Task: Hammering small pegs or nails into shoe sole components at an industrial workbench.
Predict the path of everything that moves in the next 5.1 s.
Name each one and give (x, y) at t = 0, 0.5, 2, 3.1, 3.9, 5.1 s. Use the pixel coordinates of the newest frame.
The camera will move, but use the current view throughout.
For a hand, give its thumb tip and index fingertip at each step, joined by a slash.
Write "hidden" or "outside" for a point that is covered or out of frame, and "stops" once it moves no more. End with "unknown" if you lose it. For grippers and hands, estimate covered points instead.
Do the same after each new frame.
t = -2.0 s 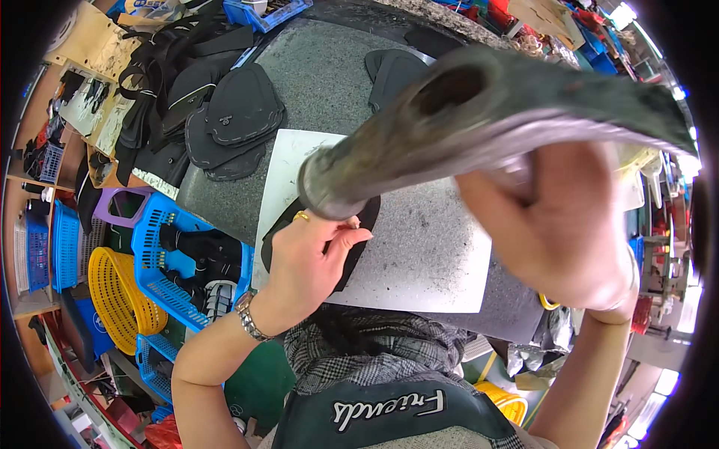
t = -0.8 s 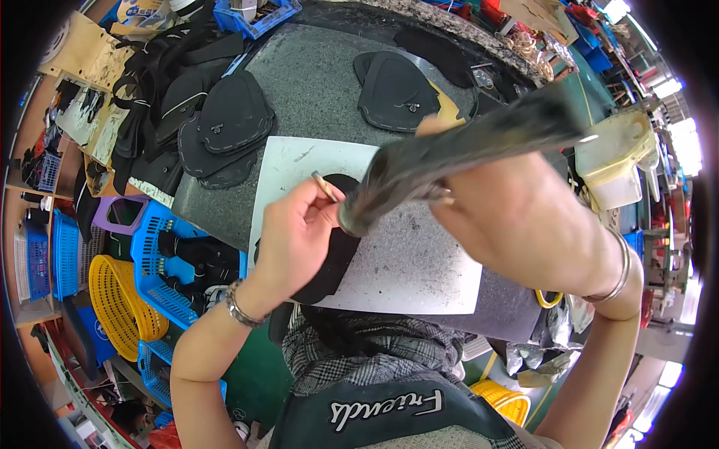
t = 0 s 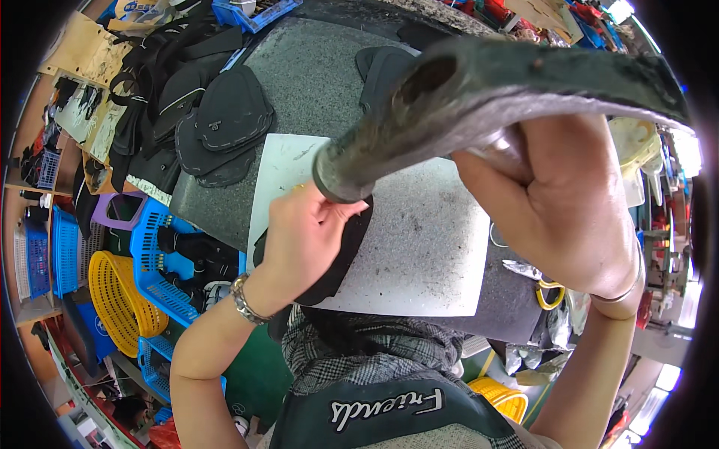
metal claw hammer: (477, 103) (452, 149) (485, 56) (456, 205) (469, 202) (490, 192)
small metal punch: (318, 213) hidden (340, 176) (288, 236) (318, 265) (309, 235)
left hand: (357, 208)/(348, 195) (360, 214)/(362, 200) (355, 187)/(350, 186) (281, 259)/(289, 238) (317, 276)/(312, 269) (329, 261)/(324, 254)
right hand: (462, 167)/(433, 133) (452, 186)/(424, 152) (441, 83)/(429, 38) (438, 228)/(443, 215) (402, 256)/(382, 220) (473, 243)/(487, 180)

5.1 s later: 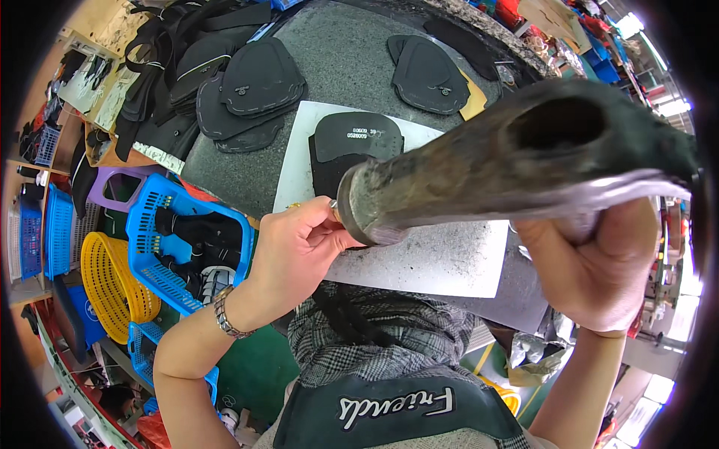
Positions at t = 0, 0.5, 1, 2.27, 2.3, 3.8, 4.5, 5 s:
metal claw hammer: (539, 157) (488, 191) (490, 179) (437, 203) (437, 203) (474, 185) (490, 161) (535, 105)
small metal punch: (335, 208) (340, 202) (348, 194) (341, 213) (344, 216) (360, 194) hidden hidden
left hand: (354, 236)/(350, 228) (355, 227)/(357, 219) (366, 223)/(363, 217) (363, 239)/(363, 224) (365, 238)/(365, 224) (372, 218)/(374, 209) (381, 216)/(376, 205) (375, 203)/(370, 197)
right hand: (519, 208)/(542, 144) (491, 225)/(465, 190) (498, 223)/(474, 176) (453, 224)/(440, 190) (456, 226)/(439, 189) (518, 227)/(500, 190) (534, 200)/(522, 146) (551, 179)/(546, 117)

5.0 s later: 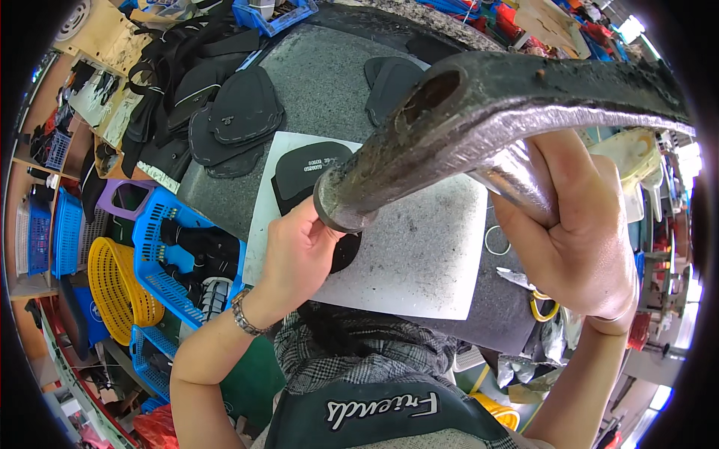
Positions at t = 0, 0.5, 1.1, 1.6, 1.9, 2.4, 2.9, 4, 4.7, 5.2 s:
metal claw hammer: (477, 123) (461, 155) (462, 124) (436, 150) (423, 141) (430, 93) (429, 155) (422, 175) (445, 191) (425, 225)
small metal punch: hidden hidden hidden (342, 185) (334, 178) (320, 167) (318, 203) (326, 253) (313, 223) (328, 224)
left hand: (347, 223)/(343, 218) (352, 223)/(349, 218) (350, 214)/(349, 205) (352, 202)/(349, 195) (363, 206)/(355, 192) (349, 188)/(345, 186) (335, 207)/(323, 197) (327, 264)/(327, 253) (326, 249)/(332, 236) (330, 245)/(330, 232)
right hand: (504, 201)/(485, 136) (494, 222)/(472, 175) (493, 207)/(473, 165) (483, 200)/(460, 151) (485, 181)/(463, 136) (483, 165)/(458, 113) (465, 196)/(467, 179) (406, 242)/(411, 195) (455, 256)/(442, 210) (451, 270)/(431, 228)

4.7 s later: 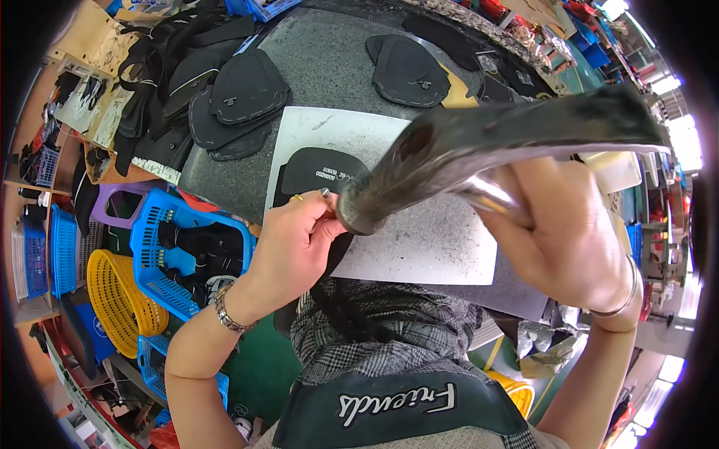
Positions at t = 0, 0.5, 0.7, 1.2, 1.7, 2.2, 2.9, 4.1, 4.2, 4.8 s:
metal claw hammer: (472, 146) (451, 184) (495, 113) (492, 103) (452, 144) (452, 149) (482, 67) (490, 58) (498, 48) (425, 196)
small metal punch: (328, 199) (343, 199) hidden hidden hidden (340, 174) hidden (349, 159) (352, 159) (297, 215)
black shoe piece with white printed label: (319, 208) (319, 208) (319, 208) (319, 208) (319, 208) (319, 208) (319, 208) (319, 208) (319, 208) (340, 221)
left hand: (343, 225)/(349, 210) (346, 221)/(345, 207) (347, 219)/(343, 211) (353, 213)/(349, 201) (357, 209)/(356, 199) (355, 195)/(353, 184) (354, 182)/(350, 179) (365, 174)/(361, 173) (368, 174)/(362, 173) (314, 205)/(313, 203)
right hand: (487, 210)/(473, 163) (480, 228)/(459, 185) (497, 189)/(485, 127) (497, 195)/(482, 138) (485, 191)/(475, 156) (491, 198)/(470, 149) (503, 152)/(492, 92) (505, 127)/(497, 80) (503, 111)/(499, 63) (466, 211)/(452, 187)

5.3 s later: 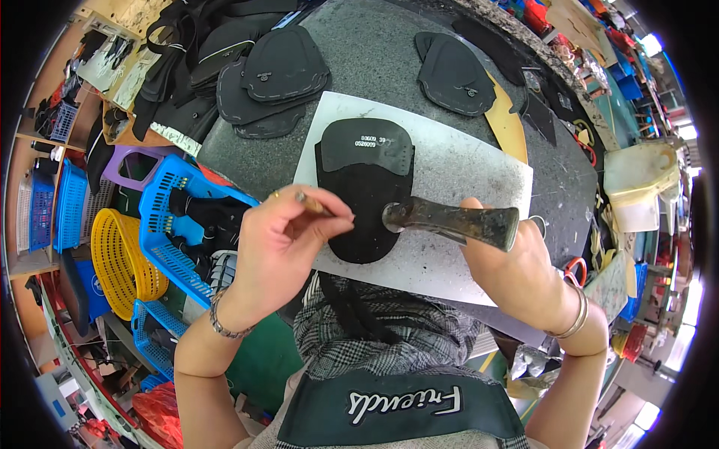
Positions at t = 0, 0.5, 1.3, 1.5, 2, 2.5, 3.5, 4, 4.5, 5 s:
metal claw hammer: (449, 220) (453, 198) (441, 229) (446, 210) (481, 220) (509, 200) (526, 164) (507, 193) (529, 138) (556, 111)
small metal punch: (312, 204) (336, 220) (334, 215) (336, 215) (332, 203) (341, 198) (353, 195) (358, 194) (364, 203) (369, 212)
left hand: (337, 221)/(339, 211) (346, 237)/(345, 230) (345, 235)/(347, 227) (352, 236)/(349, 230) (353, 228)/(350, 222) (363, 228)/(361, 225) (380, 235)/(370, 223) (377, 224)/(375, 213) (378, 223)/(381, 209) (377, 226)/(376, 220)
right hand: (476, 243)/(459, 204) (477, 232)/(470, 204) (473, 259)/(463, 240) (473, 247)/(468, 230) (493, 264)/(476, 227) (508, 248)/(494, 206) (517, 243)/(509, 190) (523, 250)/(516, 209) (531, 218)/(523, 167) (544, 196)/(561, 150)

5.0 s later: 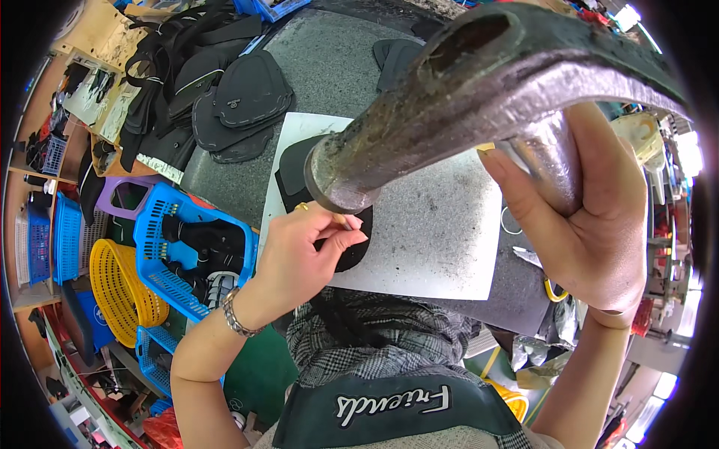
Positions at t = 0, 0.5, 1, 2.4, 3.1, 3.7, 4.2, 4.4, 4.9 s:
metal claw hammer: (494, 95) (454, 168) (454, 141) (444, 98) (436, 102) (432, 105) (427, 107) (423, 35) (414, 74)
small metal punch: (340, 221) (328, 201) (325, 196) hidden hidden (320, 167) (335, 173) (340, 175) hidden
left hand: (350, 234)/(348, 228) (355, 222)/(350, 213) (354, 217)/(346, 212) (348, 198)/(344, 192) (349, 194)/(343, 186) (352, 186)/(346, 178) (354, 190)/(348, 185) (352, 185)/(348, 182) (353, 181)/(349, 179)
right hand: (495, 184)/(504, 134) (488, 226)/(466, 181) (488, 211)/(461, 158) (486, 186)/(461, 132) (477, 181)/(455, 133) (485, 173)/(453, 121) (479, 156)/(446, 110) (484, 128)/(456, 60) (469, 132)/(448, 77)

